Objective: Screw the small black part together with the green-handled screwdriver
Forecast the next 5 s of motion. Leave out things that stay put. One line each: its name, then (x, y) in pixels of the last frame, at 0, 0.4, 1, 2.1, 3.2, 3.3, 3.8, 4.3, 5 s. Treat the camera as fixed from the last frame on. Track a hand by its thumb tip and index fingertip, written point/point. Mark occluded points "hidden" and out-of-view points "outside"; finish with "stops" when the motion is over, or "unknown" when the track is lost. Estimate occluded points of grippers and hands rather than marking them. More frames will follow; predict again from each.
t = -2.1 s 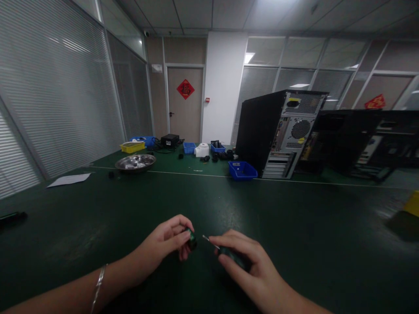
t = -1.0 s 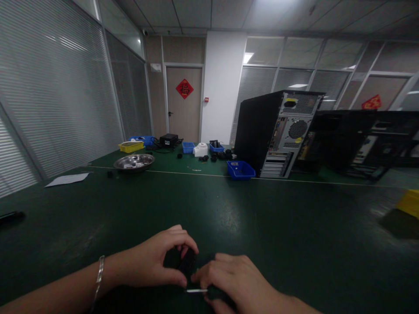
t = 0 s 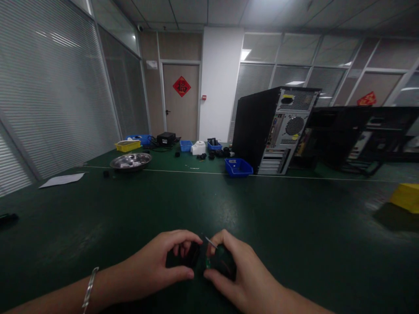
green-handled screwdriver: (223, 256) (225, 261) (221, 268) (227, 258) (219, 254) (220, 256) (220, 257) (220, 258) (222, 263)
small black plastic housing: (192, 255) (198, 264) (198, 266) (172, 206) (187, 234) (189, 239) (190, 242) stops
small green circuit board: (208, 263) (205, 265) (203, 268) hidden hidden (186, 237) (188, 239) (188, 244) (188, 242)
left hand: (193, 279)/(202, 246) (205, 296)/(210, 261) (211, 303)/(206, 266) (173, 204)/(177, 195) (188, 226)/(193, 231) (190, 230)/(196, 235) (193, 246)/(202, 239) (193, 249)/(203, 243) (194, 248)/(204, 242)
right hand: (211, 277)/(211, 259) (207, 276)/(212, 264) (202, 284)/(209, 272) (218, 264)/(214, 260) (214, 260)/(198, 244) (213, 260)/(196, 245) (213, 261)/(196, 245) (212, 262)/(196, 248) (210, 265)/(195, 251)

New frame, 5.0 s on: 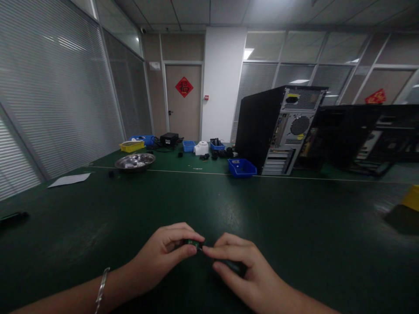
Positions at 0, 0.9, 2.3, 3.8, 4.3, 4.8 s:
green-handled screwdriver: (228, 264) (224, 259) (227, 262) (219, 285) (229, 260) (236, 268)
small black plastic housing: (194, 245) (190, 238) (197, 246) (196, 253) (200, 255) (202, 257)
small green circuit board: (193, 243) (194, 244) (197, 246) hidden hidden (211, 261)
left hand: (199, 249)/(209, 243) (198, 251)/(192, 230) (198, 249)/(205, 241) (197, 271)/(205, 248) (204, 283)/(202, 237) (204, 262)/(214, 243)
right hand: (216, 267)/(200, 252) (215, 260)/(200, 244) (216, 263)/(201, 250) (210, 305)/(205, 289) (218, 262)/(213, 264) (226, 266)/(215, 266)

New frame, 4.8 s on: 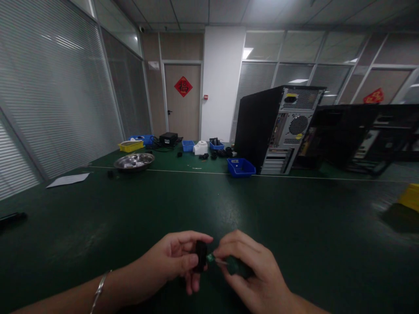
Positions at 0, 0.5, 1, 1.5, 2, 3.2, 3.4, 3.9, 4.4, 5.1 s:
green-handled screwdriver: (234, 266) (225, 288) (221, 292) (225, 273) (224, 280) (223, 254) (225, 255) (224, 256) (224, 260) (224, 262)
small black plastic housing: (201, 256) (203, 262) (202, 259) (182, 215) (140, 185) (193, 238) (192, 241) stops
small green circuit board: (210, 259) (204, 272) (198, 265) (180, 217) hidden (191, 238) (192, 240) stops
left hand: (203, 260)/(213, 242) (204, 275)/(217, 257) (207, 278)/(220, 255) (184, 220)/(189, 206) (146, 190)/(146, 181) (197, 245)/(202, 236) (197, 249)/(202, 239) (198, 249)/(203, 240) (198, 251)/(203, 239) (198, 255)/(204, 244)
right hand: (224, 264)/(214, 264) (221, 281)/(205, 273) (219, 281)/(202, 267) (231, 274)/(199, 249) (224, 285)/(199, 270) (215, 254)/(199, 244) (216, 255)/(200, 245) (215, 259)/(200, 247) (216, 262)/(199, 248) (214, 268)/(199, 252)

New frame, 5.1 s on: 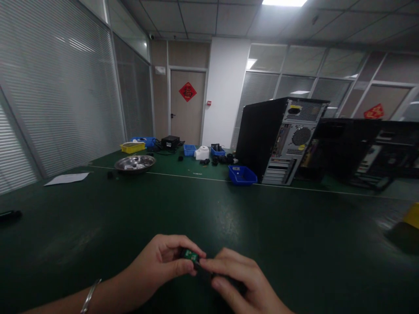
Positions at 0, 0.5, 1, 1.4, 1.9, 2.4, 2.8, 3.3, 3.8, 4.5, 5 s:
green-handled screwdriver: (224, 279) (222, 275) (220, 278) (221, 267) (221, 267) (221, 270) (220, 271) (223, 264) (224, 266) (222, 263) (220, 264)
small black plastic housing: (191, 256) (188, 247) (187, 242) (194, 247) (192, 250) (191, 254) (192, 254) (186, 234) (130, 191) (192, 245) (186, 237)
small green circuit board: (191, 256) (193, 256) (191, 254) (192, 252) (190, 250) (191, 254) (191, 257) (184, 235) (187, 241) (194, 249) (183, 240)
left hand: (197, 270)/(204, 258) (194, 260)/(196, 236) (193, 254)/(193, 236) (195, 258)/(204, 243) (192, 256)/(206, 248) (193, 253)/(204, 253) (193, 254)/(203, 250) (188, 236)/(193, 229) (130, 192)/(133, 189) (194, 256)/(197, 243) (189, 249)/(195, 231)
right hand: (213, 285)/(198, 267) (215, 278)/(199, 259) (214, 282)/(196, 265) (217, 272)/(202, 254) (217, 268)/(202, 255) (215, 271)/(200, 261) (215, 273)/(201, 260) (217, 261)/(204, 253) (216, 266)/(203, 259) (215, 262)/(203, 253) (214, 265)/(202, 255)

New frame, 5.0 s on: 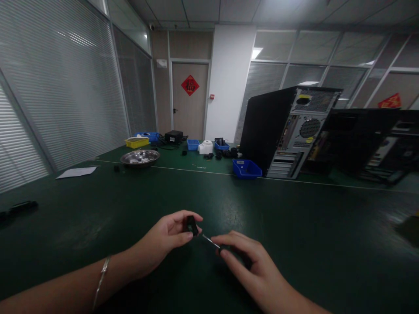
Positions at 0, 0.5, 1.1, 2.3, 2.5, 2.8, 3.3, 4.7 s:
small black plastic housing: (192, 226) (192, 228) (200, 238) (202, 240) (203, 240) (197, 232) (192, 230) (198, 238)
small green circuit board: (190, 229) (193, 233) (197, 239) (201, 244) (201, 244) hidden hidden (198, 237)
left hand: (196, 237)/(201, 220) (195, 237)/(203, 222) (200, 241)/(209, 232) (202, 246)/(206, 238) (202, 245)/(205, 234) (201, 240)/(200, 229) (200, 239)/(198, 229) (200, 237)/(211, 238)

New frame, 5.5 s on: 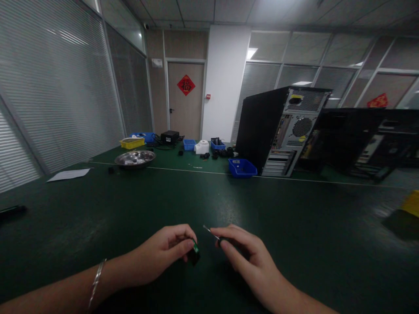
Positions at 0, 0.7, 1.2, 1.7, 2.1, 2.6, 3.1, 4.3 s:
green-handled screwdriver: (227, 243) (224, 250) outside (220, 313) (226, 252) (227, 246) (225, 258) (226, 251)
small black plastic housing: (194, 253) (202, 286) (199, 280) (196, 262) (197, 252) (201, 251) (202, 254) (200, 237)
small green circuit board: (196, 249) hidden hidden hidden hidden (209, 260) (206, 268) (197, 241)
left hand: (196, 243)/(198, 252) outside/(211, 271) (199, 293)/(203, 279) (196, 274)/(201, 261) (203, 261)/(207, 250) (204, 257)/(210, 241) (206, 278)/(212, 247) (198, 245)/(207, 233)
right hand: (221, 241)/(209, 231) (217, 254)/(207, 238) outside outside (209, 261)/(208, 257) (209, 257)/(209, 249) (207, 266)/(209, 272) (216, 254)/(208, 239)

